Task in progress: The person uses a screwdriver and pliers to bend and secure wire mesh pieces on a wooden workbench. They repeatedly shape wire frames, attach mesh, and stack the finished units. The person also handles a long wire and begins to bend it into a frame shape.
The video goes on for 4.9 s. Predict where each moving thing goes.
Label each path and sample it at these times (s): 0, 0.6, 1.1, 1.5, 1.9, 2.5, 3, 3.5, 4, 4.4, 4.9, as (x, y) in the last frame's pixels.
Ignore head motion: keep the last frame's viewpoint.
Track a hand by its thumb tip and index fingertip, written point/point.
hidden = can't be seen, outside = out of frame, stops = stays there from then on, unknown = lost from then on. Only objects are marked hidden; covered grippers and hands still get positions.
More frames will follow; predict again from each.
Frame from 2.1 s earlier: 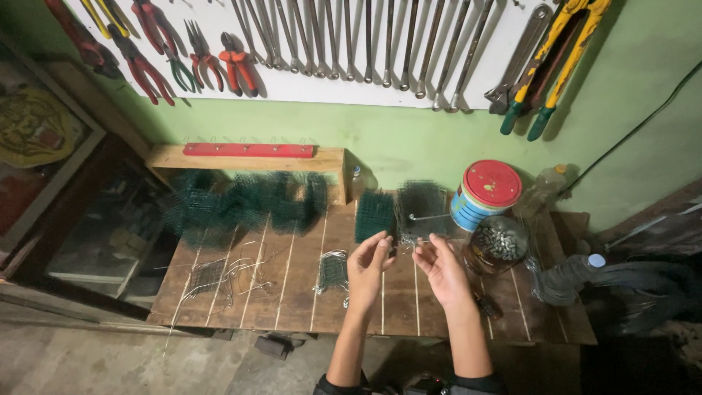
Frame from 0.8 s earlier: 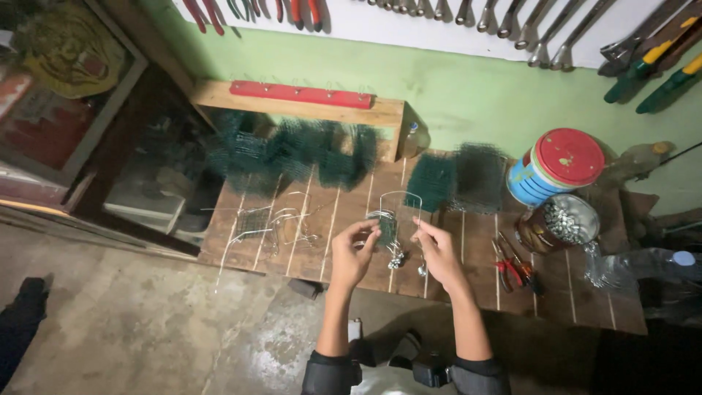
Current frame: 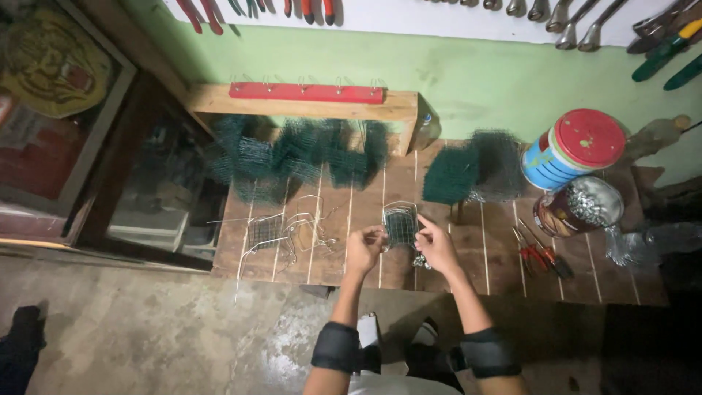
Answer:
left hand: (383, 237)/(383, 229) (391, 240)/(386, 222) (401, 246)/(394, 226) (403, 250)/(396, 229) (400, 248)/(397, 224) (404, 261)/(401, 231) (407, 264)/(399, 236) (402, 254)/(402, 236) (401, 251)/(403, 230) (403, 254)/(406, 231) (406, 247)/(404, 229)
right hand: (418, 236)/(419, 214) (422, 239)/(413, 211) (423, 234)/(418, 225) (422, 232)/(413, 220) (412, 254)/(410, 234) (412, 259)/(410, 228) (407, 262)/(406, 231) (408, 262)/(408, 228) (418, 252)/(410, 225) (418, 256)/(412, 225) (415, 249)/(411, 225)

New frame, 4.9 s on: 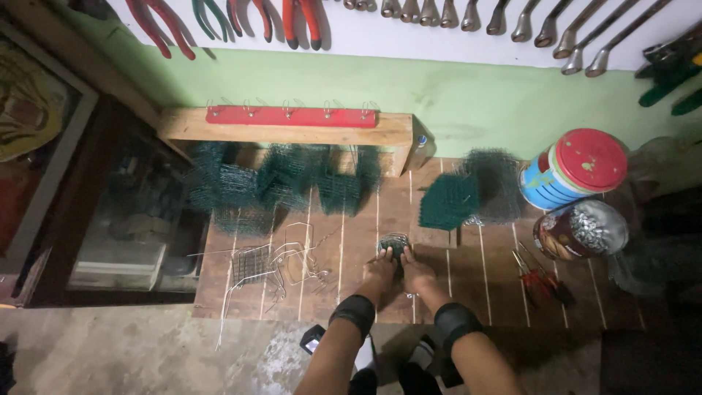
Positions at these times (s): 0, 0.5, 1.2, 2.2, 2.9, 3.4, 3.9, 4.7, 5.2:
wire frame with attached mesh: (394, 248) (393, 255) (383, 275) stops
left hand: (398, 278)/(395, 257) (389, 286)/(392, 261) (357, 292)/(349, 259) (479, 329)/(476, 294) (508, 349)/(497, 314) (517, 334)/(506, 296) (478, 304)/(466, 269) (554, 291)/(540, 256) (678, 316)/(673, 279)
right hand: (407, 279)/(403, 252) (403, 285)/(402, 253) (432, 289)/(449, 264) (550, 307)/(564, 282) (590, 335)/(607, 306) (592, 324)/(610, 296) (601, 306)/(621, 280) (659, 297)/(674, 268) outside

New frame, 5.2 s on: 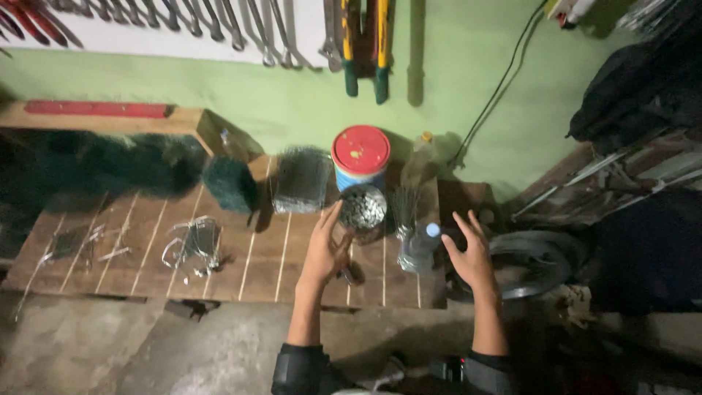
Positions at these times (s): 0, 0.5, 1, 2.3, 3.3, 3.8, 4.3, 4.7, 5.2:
long bent wire: hidden hidden hidden hidden (414, 253) (414, 248) (413, 237) (415, 219) (399, 212)
left hand: (352, 234)/(339, 201) (369, 239)/(359, 205) (391, 246)/(383, 215) (410, 279)/(410, 264) (414, 265)/(407, 243) (415, 263)/(405, 243) (411, 249)/(407, 235) (407, 244)/(410, 221) (403, 238)/(397, 212)
right hand: (443, 235)/(456, 211) (447, 239)/(458, 215) (454, 246)/(464, 222) (423, 260)/(424, 256) (426, 247)/(424, 244) (431, 243)/(429, 244) (438, 238)/(435, 239) (445, 243)/(439, 234) (450, 234)/(436, 226)

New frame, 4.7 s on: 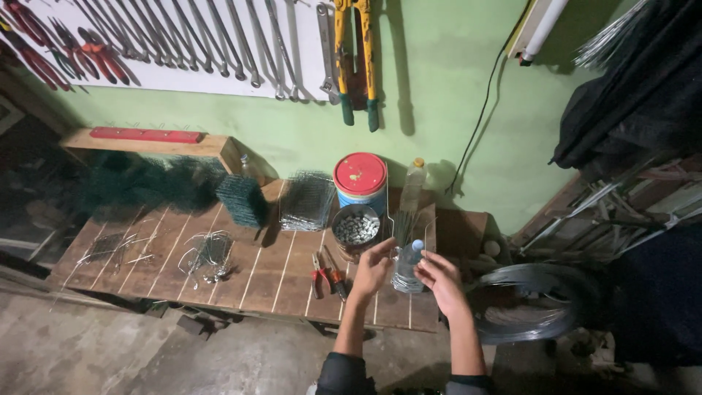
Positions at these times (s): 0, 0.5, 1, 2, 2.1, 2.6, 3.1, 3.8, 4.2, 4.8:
long bent wire: (398, 237) (373, 224) (331, 218) (253, 223) (254, 222) (260, 220) (240, 205) (171, 181) (127, 180) (130, 182)
left hand: (388, 259)/(393, 239) (374, 247)/(371, 224) (328, 243)/(335, 228) (248, 247)/(258, 235) (249, 245)/(258, 233) (254, 235)/(263, 219) (237, 213)/(244, 201) (159, 191)/(161, 173) (99, 191)/(113, 188) (107, 184)/(124, 184)
right hand: (426, 261)/(422, 253) (419, 247)/(407, 239) (372, 231)/(361, 226) (279, 240)/(266, 240) (281, 239)/(270, 239) (292, 232)/(285, 229) (276, 223)/(270, 219) (201, 198)/(197, 194) (156, 196)/(153, 196) (152, 198)/(151, 200)

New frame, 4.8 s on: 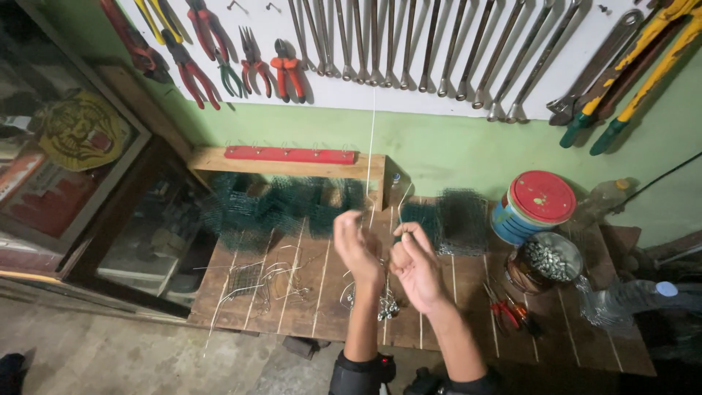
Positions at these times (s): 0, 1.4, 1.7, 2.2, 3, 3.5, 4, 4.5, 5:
long bent wire: (372, 213) (387, 210) (400, 206) (404, 203) (402, 202) (410, 204) (411, 209) (418, 212) (425, 203)
left hand: (349, 217)/(361, 215) (387, 223)/(390, 236) (394, 223)/(402, 229) (398, 226)/(398, 210) (406, 232)/(406, 213) (405, 226)/(414, 224) (406, 230)/(413, 227) (409, 232)/(416, 230) (420, 221)/(427, 220)
right hand: (406, 233)/(398, 234) (441, 235)/(434, 232) (446, 234)/(439, 232) (439, 237)/(453, 214) (445, 238)/(460, 212) (455, 237)/(442, 221) (449, 236)/(434, 224) (444, 240)/(431, 237) (467, 229)/(459, 228)

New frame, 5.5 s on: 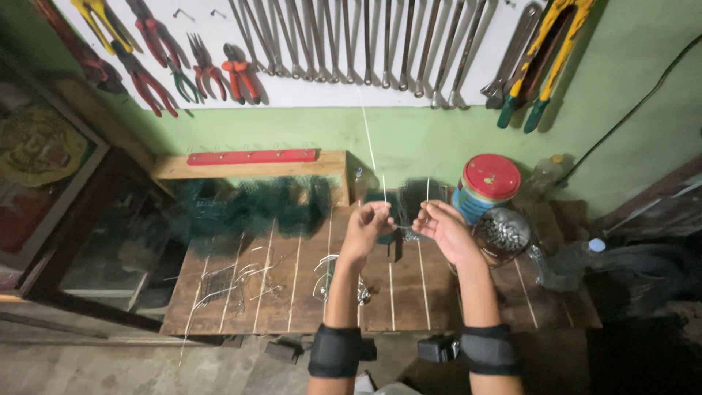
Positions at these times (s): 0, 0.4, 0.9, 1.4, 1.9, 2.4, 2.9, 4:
long bent wire: (385, 192) (396, 206) (351, 214) (335, 214) (334, 214) (354, 198) (418, 199) (427, 215)
gray wire mesh piece: hidden hidden hidden hidden (427, 186) (434, 201) (439, 211) (449, 231)
left hand: (385, 208)/(390, 208) (396, 229)/(399, 223) (354, 235)/(355, 226) (339, 237)/(341, 231) (340, 237)/(341, 229) (359, 220)/(359, 211) (416, 228)/(421, 216) (432, 248)/(433, 235)
right hand: (429, 205)/(423, 206) (439, 226)/(430, 223) (405, 217)/(410, 204) (390, 214)/(392, 168) (389, 202)/(392, 171) (450, 200)/(445, 193) (459, 226)/(463, 214) (468, 240)/(472, 228)

